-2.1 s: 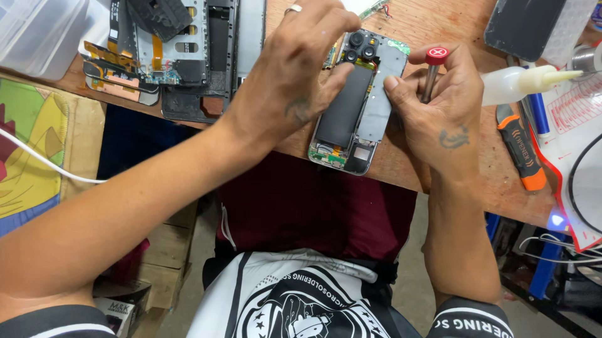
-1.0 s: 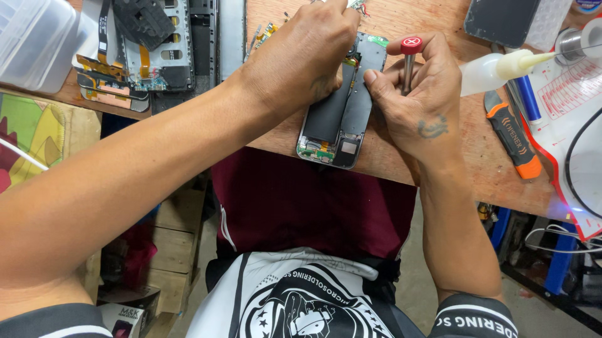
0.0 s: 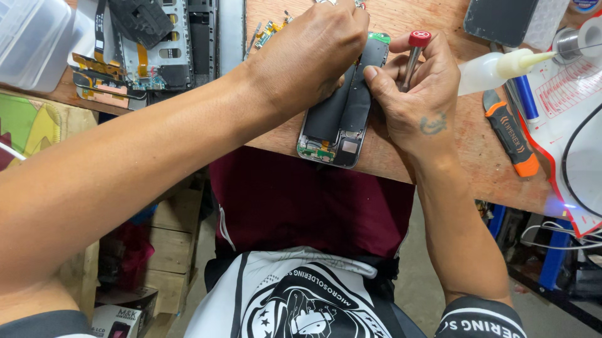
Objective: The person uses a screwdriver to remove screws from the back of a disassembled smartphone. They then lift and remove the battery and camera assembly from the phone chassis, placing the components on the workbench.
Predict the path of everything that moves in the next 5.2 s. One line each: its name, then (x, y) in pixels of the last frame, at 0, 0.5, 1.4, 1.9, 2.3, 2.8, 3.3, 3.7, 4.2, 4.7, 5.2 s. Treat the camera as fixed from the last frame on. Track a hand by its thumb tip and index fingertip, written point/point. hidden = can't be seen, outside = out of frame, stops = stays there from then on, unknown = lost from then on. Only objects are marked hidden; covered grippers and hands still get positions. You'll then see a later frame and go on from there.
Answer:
opened smartphone chassis: (344, 98) (344, 97) (345, 97) (345, 93) (353, 100) (350, 98) (337, 94) (339, 99) (347, 108) (351, 111) (345, 111)
red-capped screwdriver: (414, 59) (406, 53) (414, 51) (413, 47) (413, 60) (452, 38) (404, 6) (430, 13) (432, 31) (442, 28) (472, 29)
black triple-ring camera lens bracket: hidden hidden hidden (350, 39) (349, 43) (348, 50) (343, 47) (353, 53) (359, 60) stops
dark cover plate with camera assembly: (362, 86) (363, 86) (365, 87) (364, 78) (364, 78) (362, 84) (356, 85) (362, 93) (371, 102) (374, 104) (368, 103)
left hand: (335, 68)/(332, 41) (331, 68)/(333, 44) (332, 60)/(335, 40) (346, 72)/outside (371, 102)/outside (368, 104)/(336, 8) (361, 108)/(329, 23) (353, 125)/(343, 37) (353, 80)/(350, 41) (356, 78)/(345, 71) (354, 76)/(341, 64)
right hand: (369, 69)/(395, 46) (368, 64)/(391, 41) (367, 65)/(396, 35) (377, 58)/(395, 29) (382, 60)/(387, 41) (439, 37)/(425, 49) (387, 17)/outside (411, 34)/outside (400, 30)/outside (407, 23)/outside (430, 43)/outside

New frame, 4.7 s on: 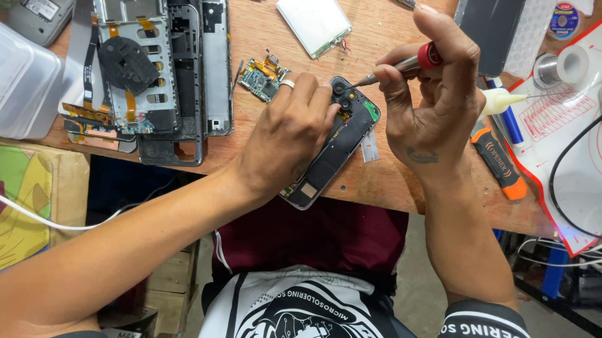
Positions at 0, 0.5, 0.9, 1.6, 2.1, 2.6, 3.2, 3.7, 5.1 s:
red-capped screwdriver: (404, 68) (431, 69) (370, 101) (367, 101) (373, 92) (373, 94) (368, 94) (361, 96) (354, 100)
black triple-ring camera lens bracket: (341, 95) (338, 93) (338, 88) (336, 92) (338, 89) (338, 88) (336, 90) (333, 88) (332, 85)
dark cover plate with camera assembly: (352, 133) (347, 132) (339, 142) (335, 146) (340, 140) (340, 139) (340, 142) stops
left hand: (334, 111)/(322, 105) (331, 108)/(319, 98) (329, 108)/(319, 96) (330, 110)/(319, 97) (329, 107)/(314, 97) (330, 105)/(317, 96) (328, 111)/(315, 96) (328, 108)/(314, 93) (320, 108)/(316, 93)
right hand: (374, 63)/(424, 25) (396, 80)/(430, 33) (339, 108)/(365, 102) (338, 114)/(360, 99) (337, 116)/(366, 98) (339, 110)/(361, 96) (339, 108)/(355, 88) (343, 108)/(352, 90) (339, 104)/(348, 94)

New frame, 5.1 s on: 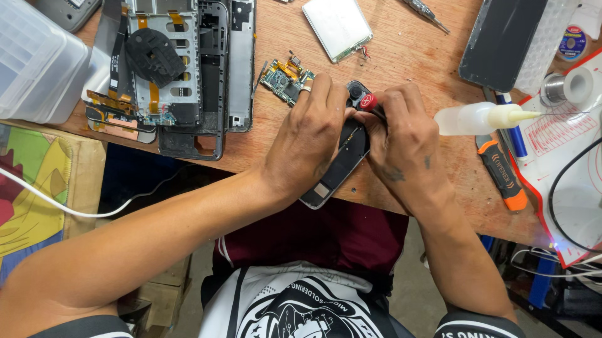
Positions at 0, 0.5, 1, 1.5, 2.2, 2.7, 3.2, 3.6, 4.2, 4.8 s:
red-capped screwdriver: (375, 110) (377, 117) (377, 114) (383, 108) (372, 114) (371, 114) (378, 116) (378, 112) (383, 104) (389, 101)
black triple-ring camera lens bracket: (356, 94) (355, 96) (352, 96) (354, 99) (351, 97) (350, 96) (351, 98) (352, 98) (353, 100) (329, 59)
left hand: (342, 115)/(340, 100) (349, 118)/(342, 98) (347, 113)/(343, 98) (345, 111)/(342, 97) (340, 119)/(339, 95) (332, 117)/(336, 93) (347, 110)/(351, 76) (344, 104)/(349, 82) (337, 110)/(350, 77) (324, 71)/(320, 43)
right hand: (360, 112)/(370, 103) (362, 115)/(369, 108) (356, 118)/(376, 107) (358, 119)/(373, 101) (359, 112)/(363, 103) (361, 113)/(362, 106) (361, 118)/(376, 108) (360, 115)/(372, 105) (352, 117)/(378, 105) (372, 106)/(381, 95)

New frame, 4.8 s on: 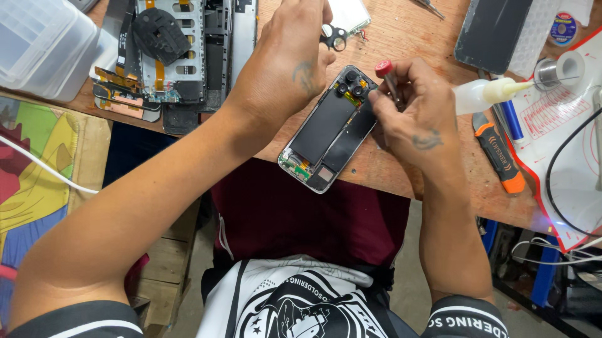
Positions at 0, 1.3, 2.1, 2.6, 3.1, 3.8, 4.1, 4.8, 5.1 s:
red-capped screwdriver: (391, 84) (396, 72) (377, 65) (380, 62) (383, 59) (387, 61) (390, 60) (388, 65) (394, 60)
black triple-ring camera lens bracket: (332, 37) (317, 46) stops
dark cover plate with camera assembly: (357, 128) (356, 121) (354, 123) (356, 118) stops
left hand: (327, 52)/(323, 22) (351, 157)/(331, 73) (351, 157)/(328, 102) (348, 150)/(324, 102) (345, 149)/(327, 107) (350, 153)/(333, 122) (349, 149)/(333, 129) (348, 147)/(337, 126) (351, 148)/(339, 123)
right hand: (374, 89)/(383, 77) (372, 72)/(416, 34) (349, 73)/(387, 30) (358, 66)/(378, 26) (378, 68)/(402, 17) (381, 79)/(412, 30) (382, 74)/(410, 24) (372, 77)/(405, 25) (386, 64)/(419, 26)

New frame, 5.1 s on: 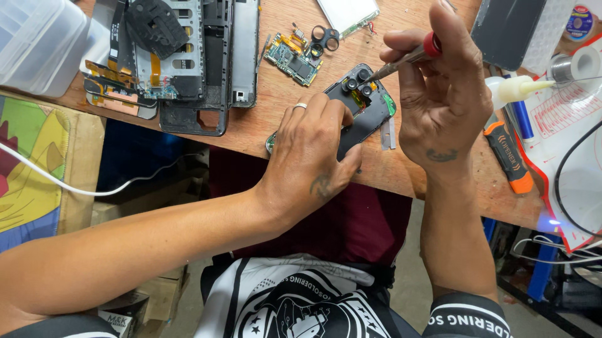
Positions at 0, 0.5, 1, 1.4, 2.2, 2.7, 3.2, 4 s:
opened smartphone chassis: (334, 120) (335, 120) (336, 122) (337, 124) (341, 133) stops
red-capped screwdriver: (407, 58) (426, 61) (462, 58) (447, 60) (486, 62) (480, 66) (470, 64) (465, 65)
dark cover plate with camera assembly: (369, 117) (371, 117) (371, 120) (374, 124) (365, 100) (333, 43) (317, 53) (317, 53)
left hand: (358, 149)/(346, 124) (361, 150)/(349, 120) (364, 150)/(349, 123) (363, 153)/(349, 127) (351, 127)/(334, 109) (321, 70)/(307, 52) (317, 86)/(319, 62) (345, 172)/(334, 94)
right hand: (399, 63)/(438, 23) (416, 65)/(468, 25) (455, 63)/(528, 28) (438, 65)/(498, 24) (482, 69)/(563, 40) (482, 68)/(568, 39) (470, 65)/(556, 36) (460, 60)/(532, 28)

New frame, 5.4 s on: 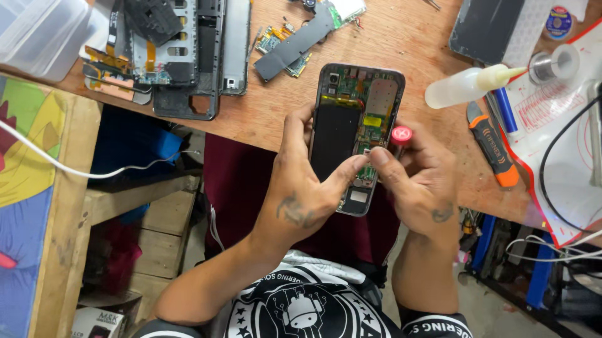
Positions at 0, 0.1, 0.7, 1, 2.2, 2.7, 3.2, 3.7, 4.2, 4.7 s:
opened smartphone chassis: (355, 139) (353, 143) (353, 136) (351, 142) (342, 149) (344, 149) (342, 148) (340, 152) stops
red-capped screwdriver: (399, 146) (396, 149) (390, 144) (390, 147) (387, 153) (392, 155) stops
left hand: (367, 156)/(331, 100) (349, 160)/(326, 111) (339, 151)/(326, 112) (339, 153)/(326, 124) (339, 142)/(342, 113) (337, 145)/(342, 117) (342, 139)/(342, 110) (342, 136)/(340, 109) (346, 139)/(340, 113) (344, 151)/(344, 122)
right hand: (382, 152)/(387, 122) (372, 151)/(371, 132) (371, 150)/(371, 133) (370, 156)/(372, 142) (364, 161)/(360, 144) (365, 163)/(362, 144) (365, 162)/(362, 140) (364, 163)/(362, 139) (360, 164)/(361, 147) (360, 170)/(362, 144)

